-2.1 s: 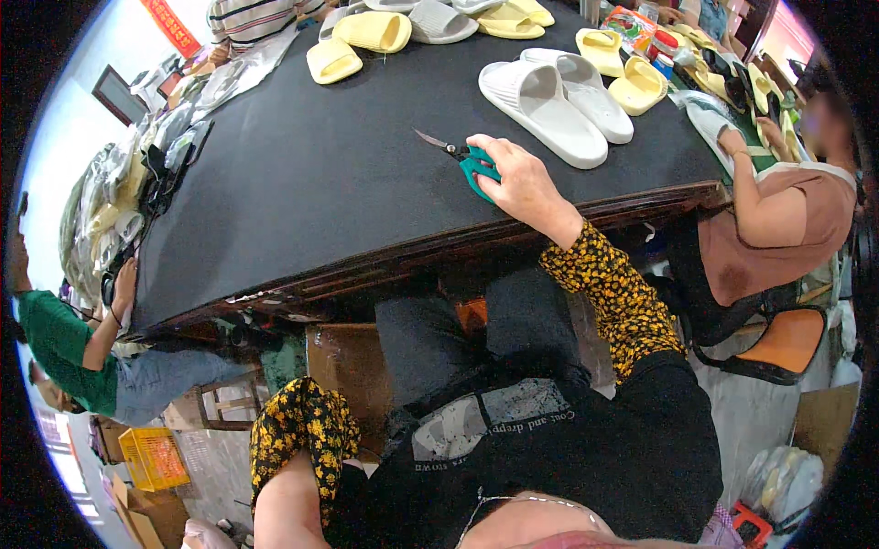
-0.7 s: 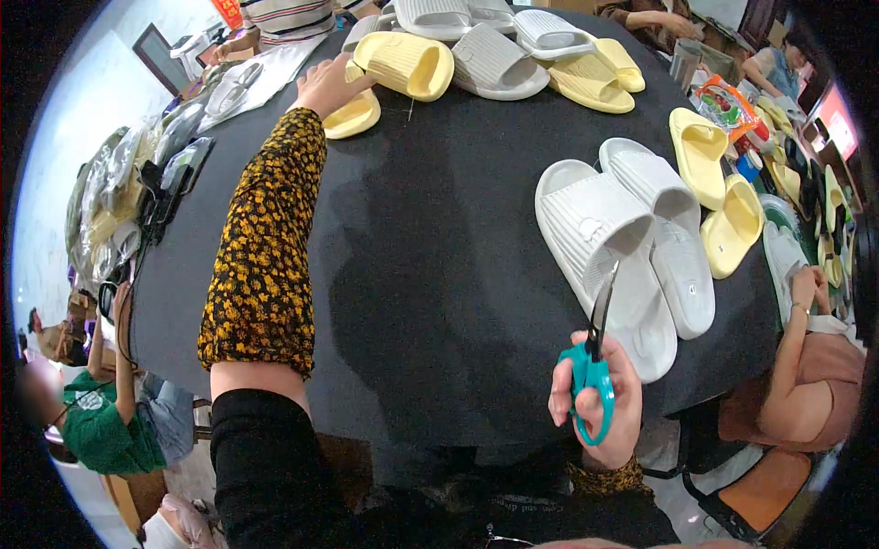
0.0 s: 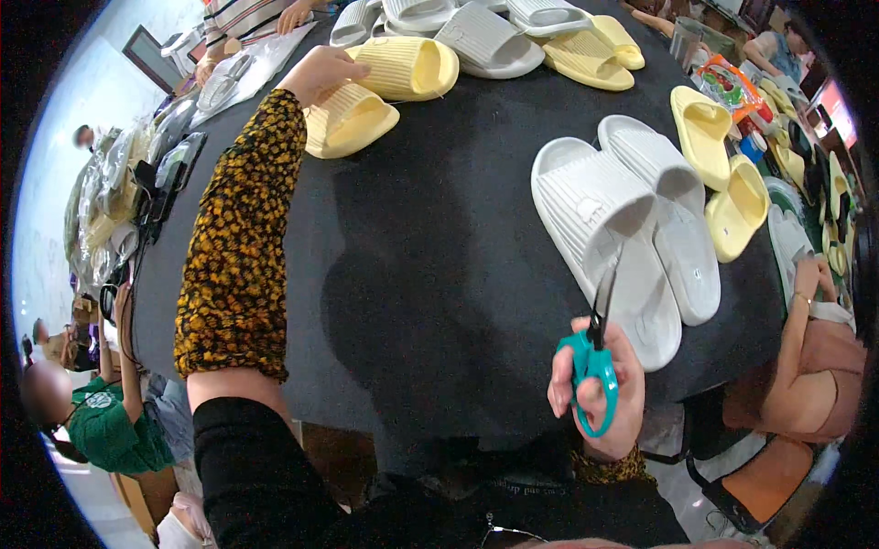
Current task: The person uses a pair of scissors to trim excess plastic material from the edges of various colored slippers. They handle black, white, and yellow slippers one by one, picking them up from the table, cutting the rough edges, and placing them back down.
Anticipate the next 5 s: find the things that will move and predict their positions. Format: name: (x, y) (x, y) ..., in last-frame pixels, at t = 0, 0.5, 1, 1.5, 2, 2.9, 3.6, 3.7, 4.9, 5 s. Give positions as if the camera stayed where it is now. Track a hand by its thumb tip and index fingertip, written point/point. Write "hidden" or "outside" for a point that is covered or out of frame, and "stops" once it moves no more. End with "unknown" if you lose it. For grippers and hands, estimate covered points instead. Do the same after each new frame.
teal-handled scissors: (595, 351) (576, 333) (579, 325) (569, 322) (559, 384) (483, 459) (492, 449) (488, 445) (478, 444) (478, 445)
pair of yellow slippers: (371, 93) (305, 206) (372, 279) (379, 271) (361, 378) (365, 410) (377, 410) (378, 412) (388, 423) (388, 423)
left hand: (369, 68)/(356, 75) (288, 189)/(279, 195) (305, 270)/(307, 233) (353, 266)/(344, 250) (334, 389)/(327, 393) (351, 421)/(335, 418) (363, 427)/(363, 429) (366, 429)/(367, 432) (385, 441)/(390, 443) (386, 441)/(391, 444)
right hand: (581, 391)/(578, 315) (556, 361)/(566, 302) (559, 350)/(570, 292) (551, 346)/(562, 289) (542, 405)/(552, 349) (473, 479)/(482, 439) (480, 468)/(491, 433) (480, 464)/(492, 431) (479, 462)/(484, 430) (478, 461)/(485, 431)

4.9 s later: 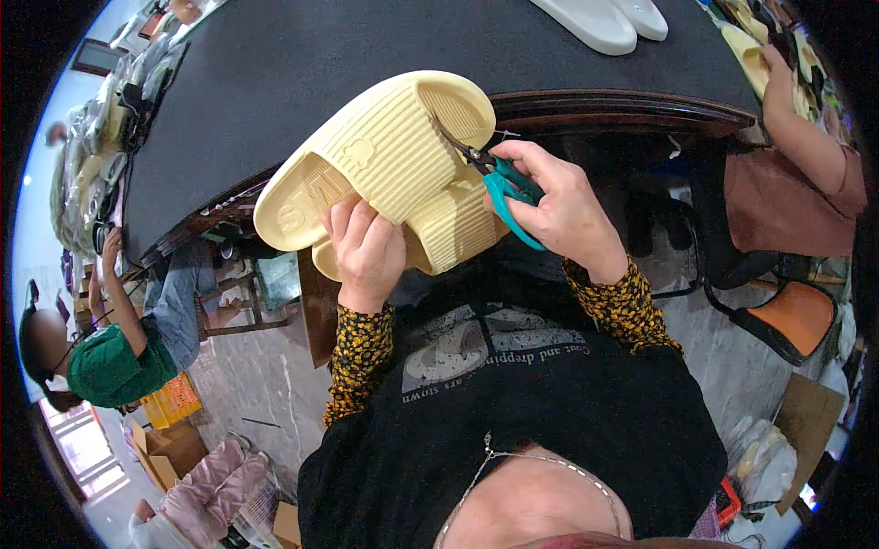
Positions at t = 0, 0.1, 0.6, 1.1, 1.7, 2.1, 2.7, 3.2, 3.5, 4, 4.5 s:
teal-handled scissors: (493, 173) (493, 173) (505, 164) (524, 164) (520, 175) (501, 190) (501, 185) (500, 189) (515, 178) (531, 174) (518, 192)
pair of yellow slippers: (391, 178) (392, 178) (389, 178) (382, 163) (383, 125) (388, 120) (386, 112) (387, 113) (391, 107) (387, 126) (364, 144)
left hand: (389, 216)/(395, 204) (390, 216)/(396, 204) (383, 214)/(385, 202) (367, 192)/(358, 183) (373, 138)/(362, 136) (374, 141)/(362, 135) (372, 118)/(357, 100) (366, 123)/(353, 99) (367, 128)/(360, 108) (363, 159)/(357, 140) (358, 192)/(354, 173)
right hand: (498, 197)/(497, 155) (497, 196)/(497, 155) (497, 188)/(506, 148) (511, 186)/(523, 143) (508, 198)/(519, 153) (495, 215)/(498, 169) (491, 215)/(491, 162) (488, 216)/(487, 166) (501, 206)/(504, 155) (506, 200)/(530, 143) (502, 214)/(516, 158)

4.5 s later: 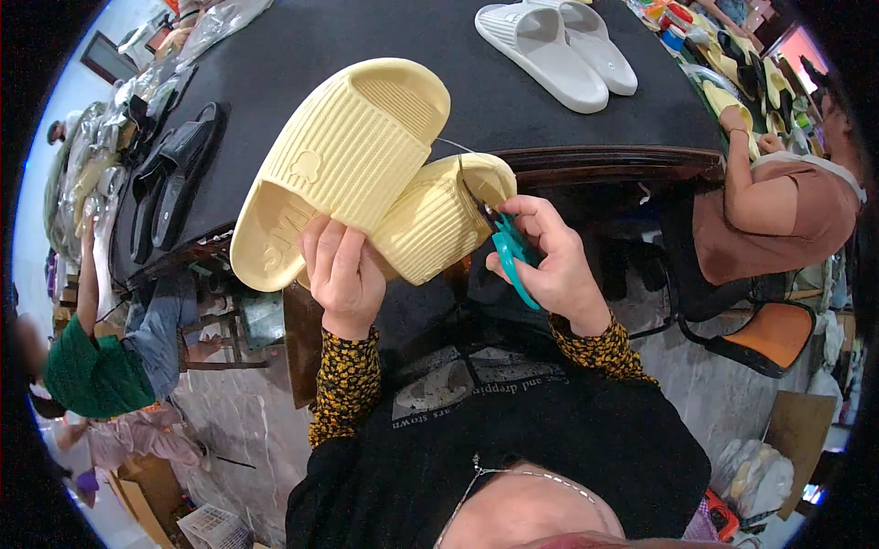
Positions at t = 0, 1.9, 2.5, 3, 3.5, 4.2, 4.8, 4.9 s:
teal-handled scissors: (504, 240) (620, 208) (540, 122) (378, 71) (467, 23) (417, 31) (406, 52) (406, 46)
pair of yellow slippers: (368, 192) (546, 8) outside stops
pair of black slippers: (174, 178) (174, 178) (174, 178) (181, 168) (323, 108) (323, 100) (325, 116) (323, 118)
left hand: (361, 235)/(361, 218) outside (171, 131)/(156, 127) (169, 163)/(164, 170) (315, 92)/(303, 90) (248, 94)/(258, 106) (283, 120)/(272, 86) (288, 123)/(277, 86)
right hand: (490, 260)/(503, 210) (634, 228)/(598, 180) (529, 135)/(523, 100) (393, 82)/(379, 51) (473, 29)/(473, 7) (407, 41)/(405, 33) (400, 62)/(394, 53) (399, 58)/(394, 48)

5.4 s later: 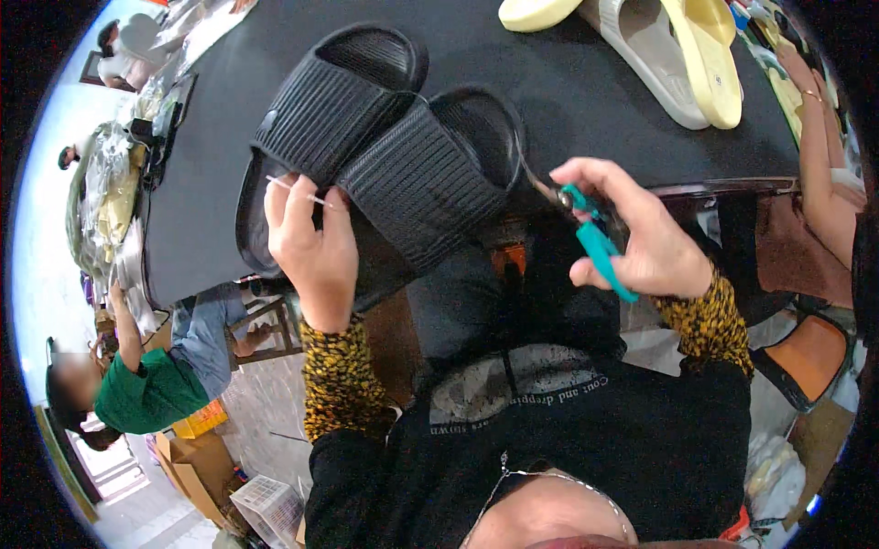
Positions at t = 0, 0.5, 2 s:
teal-handled scissors: (580, 222) (587, 239) (511, 183)
pair of black slippers: (374, 158) (403, 192) (419, 190)
left hand: (335, 189)/(315, 176) (376, 234)/(354, 227) (432, 274)/(426, 263)
right hand: (566, 268)/(561, 175) (597, 262)/(596, 205) (535, 213)/(528, 145)

